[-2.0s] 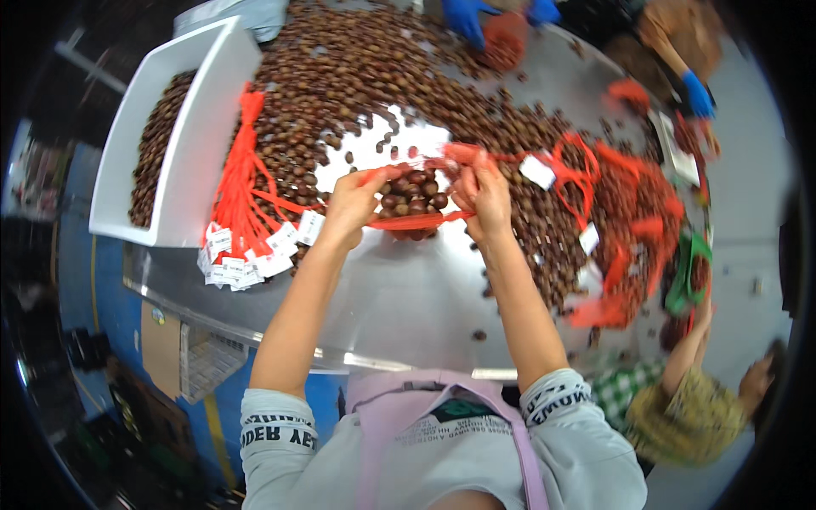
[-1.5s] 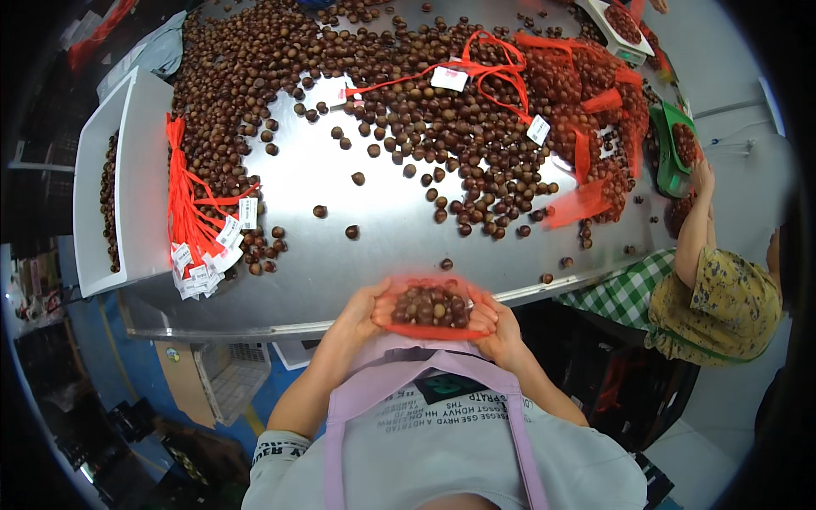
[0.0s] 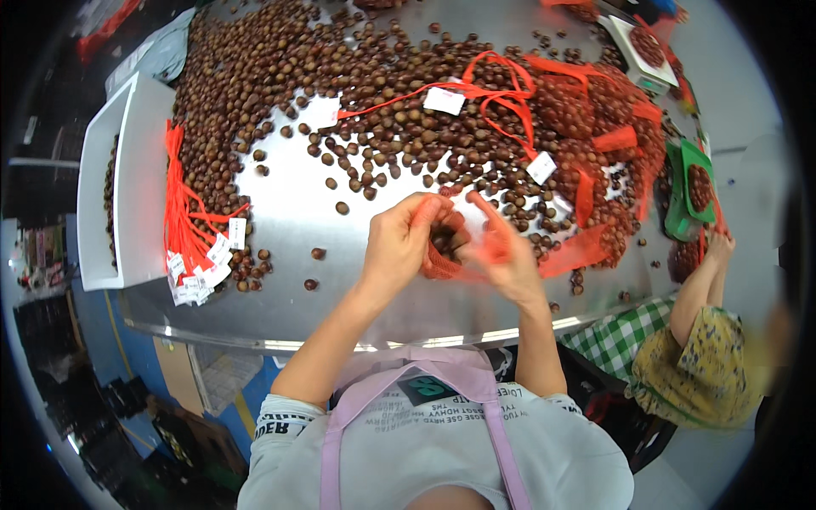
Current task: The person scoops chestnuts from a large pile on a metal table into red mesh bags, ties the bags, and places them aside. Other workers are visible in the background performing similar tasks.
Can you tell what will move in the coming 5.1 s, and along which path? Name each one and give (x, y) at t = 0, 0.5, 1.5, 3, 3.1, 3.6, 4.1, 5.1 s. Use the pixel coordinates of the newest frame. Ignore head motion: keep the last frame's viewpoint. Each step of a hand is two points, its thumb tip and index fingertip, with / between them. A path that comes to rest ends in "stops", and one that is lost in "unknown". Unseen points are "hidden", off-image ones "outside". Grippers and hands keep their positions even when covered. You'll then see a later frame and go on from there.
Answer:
red mesh bag of chestnuts: (446, 242) (628, 239) hidden hidden hidden hidden hidden hidden
red mesh bag with white tag: hidden hidden hidden (336, 295) (359, 301) (385, 264) (381, 280) (379, 259)
empty red mesh bag with tag: (507, 115) (507, 115) (507, 115) (507, 115) (507, 115) (507, 115) (380, 84) (199, 188)
left hand: (429, 203)/(445, 213) (378, 285)/(384, 280) (214, 220)/(209, 220) (316, 285)/(326, 270) (341, 321)/(356, 321) (343, 335)/(349, 338) (345, 325)/(343, 342) (354, 293)/(361, 305)
right hand: (465, 244)/(467, 207) (697, 216)/(685, 220) (362, 290)/(364, 285) (348, 309)/(361, 321) (367, 300)/(378, 315) (417, 202)/(423, 191) (389, 108)/(410, 89) (399, 101)/(394, 71)

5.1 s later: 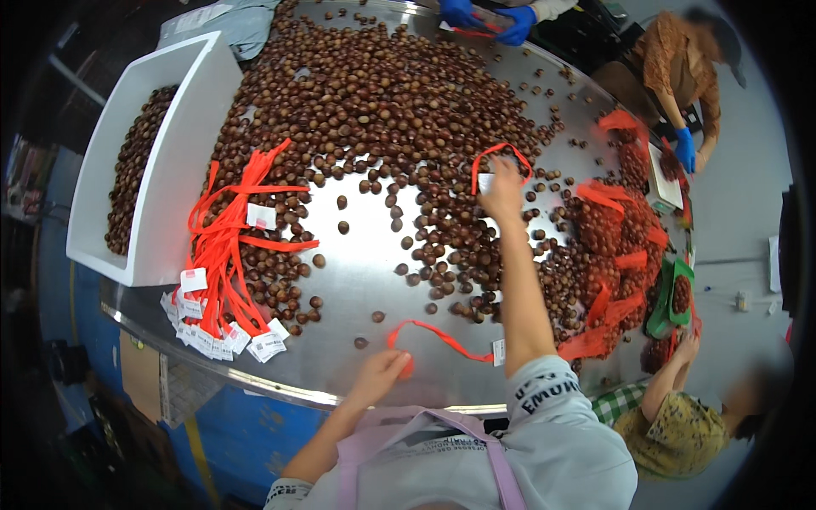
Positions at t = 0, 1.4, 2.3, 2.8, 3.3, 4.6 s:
red mesh bag with white tag: (436, 331) (405, 343) (419, 377) (424, 362) (422, 362) (449, 346)
left hand: (407, 358)/(408, 370) (375, 344)/(389, 354) (401, 349)/(400, 367) (407, 342)/(414, 355) (402, 345)/(413, 342) (433, 355)/(425, 358)
right hand: (481, 188)/(485, 159) (448, 328)/(435, 334) (430, 357)/(429, 357) (428, 353)/(446, 360) (427, 368)/(432, 347) (476, 319)/(474, 317)

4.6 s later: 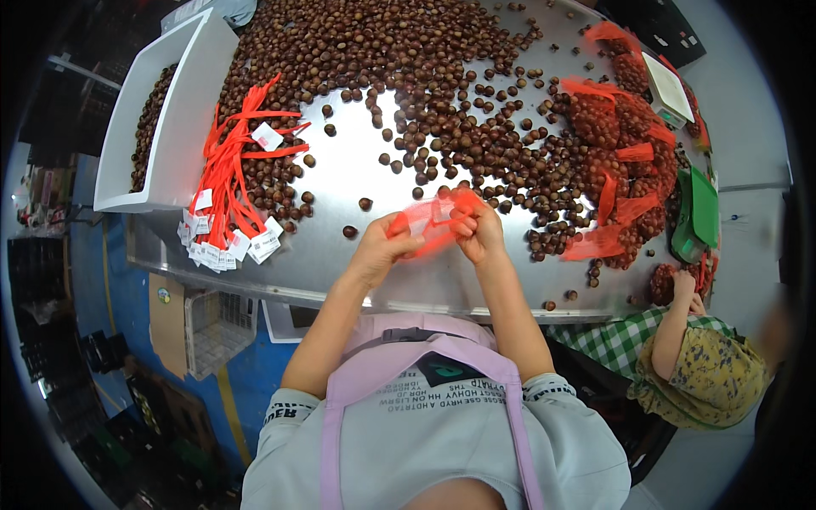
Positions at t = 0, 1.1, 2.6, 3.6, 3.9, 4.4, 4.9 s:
red mesh bag with white tag: (433, 223) (469, 219) (351, 65) (346, 43) (387, 73) (456, 212) (451, 227)
left hand: (413, 227)/(406, 232) (429, 197)/(446, 203) (297, 53)/(315, 65) (319, 44)/(322, 40) (350, 60)/(354, 61) (448, 203)/(430, 184) (433, 226)/(425, 200)
right hand: (463, 199)/(459, 195) (517, 214)/(504, 205) (374, 37)/(364, 40) (374, 19)/(365, 28) (430, 48)/(416, 57) (483, 195)/(471, 198) (486, 206)/(476, 217)

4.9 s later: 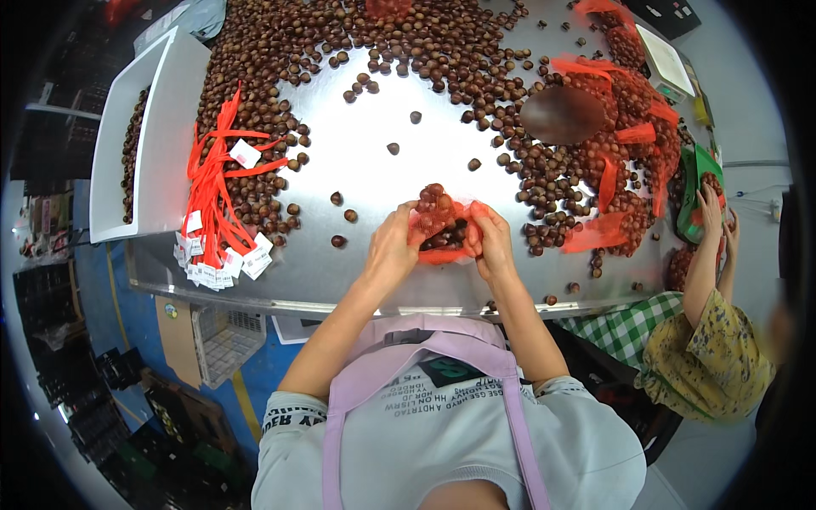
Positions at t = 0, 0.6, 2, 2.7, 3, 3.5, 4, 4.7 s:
handful of chestnuts: hidden hidden hidden (527, 210) (516, 211) (522, 257) (482, 274) hidden
left hand: (422, 230)/(413, 203) (402, 202)/(422, 214) (439, 208)/(444, 209) (428, 200)/(433, 191) (429, 198)/(436, 194) (468, 233)/(473, 223) (462, 240)/(469, 231) (446, 231)/(454, 216)
right hand: (477, 205)/(466, 217) (477, 207)/(472, 226) (453, 202)/(445, 209) (522, 205)/(534, 191) (503, 217)/(507, 205) (500, 256)/(490, 252) (471, 250)/(465, 251) (458, 218)/(460, 188)

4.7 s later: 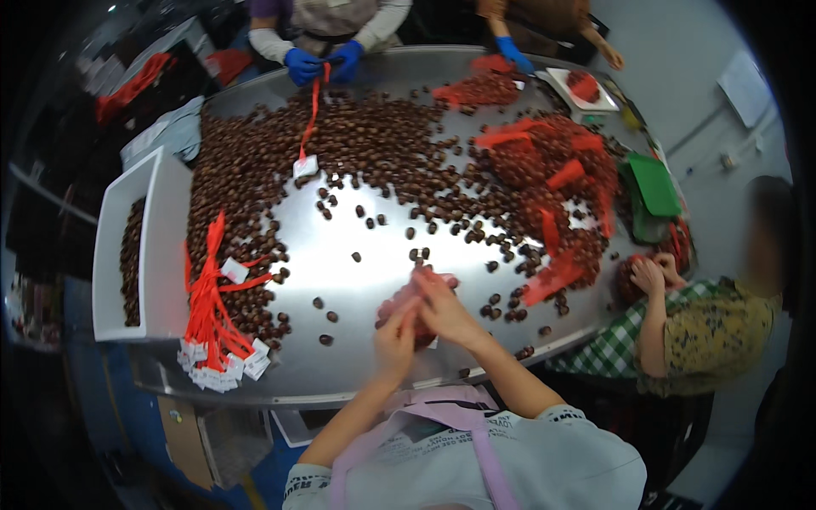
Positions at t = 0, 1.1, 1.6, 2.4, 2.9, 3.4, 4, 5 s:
red mesh bag with white tag: (411, 312) (438, 303) (596, 188) hidden hidden hidden hidden hidden
red mesh bag with white tag: hidden hidden hidden hidden (231, 297) (229, 292) (252, 286) (363, 335)
left hand: (408, 313)/(413, 300) (371, 279)/(380, 257) (334, 362)/(337, 361) (221, 272)/(209, 268) (212, 275)/(207, 267) (176, 242)/(183, 247) (237, 297)/(248, 299) (362, 332)/(362, 329)
right hand: (418, 301)/(416, 276) (524, 229)/(512, 229) (640, 169)/(638, 164) (407, 309)/(404, 306) (251, 286)/(251, 272) (249, 297)/(251, 296) (259, 282)/(254, 259) (375, 324)/(372, 320)

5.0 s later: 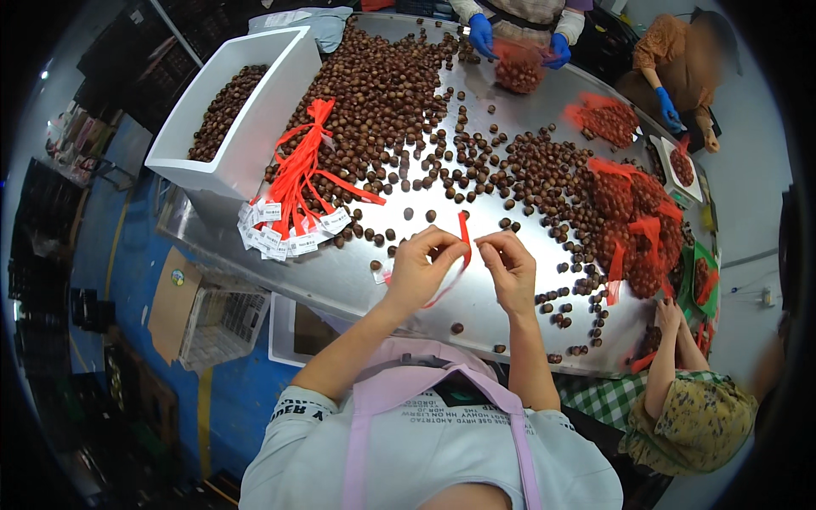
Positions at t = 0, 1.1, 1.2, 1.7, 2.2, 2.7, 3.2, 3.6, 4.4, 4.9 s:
red mesh bag with white tag: (462, 255) (446, 249) (445, 255) (453, 256) (440, 259) (430, 271) (428, 273) (428, 278) (432, 276) (423, 282)
left hand: (462, 252)/(462, 249) (441, 252)/(452, 255) (437, 253)/(448, 256) (444, 262)/(453, 257) (439, 258)/(434, 268) (409, 239)/(405, 253) (399, 235)/(397, 252) (412, 264)/(416, 266) (414, 266)/(410, 270) (384, 267)/(385, 270)
right hand: (479, 249)/(477, 245) (457, 259)/(456, 251) (455, 263)/(452, 254) (457, 262)/(460, 255) (460, 258)/(456, 257) (458, 265)/(453, 264) (455, 275)/(452, 278) (460, 264)/(460, 273) (458, 259)/(452, 259) (463, 261)/(465, 269)

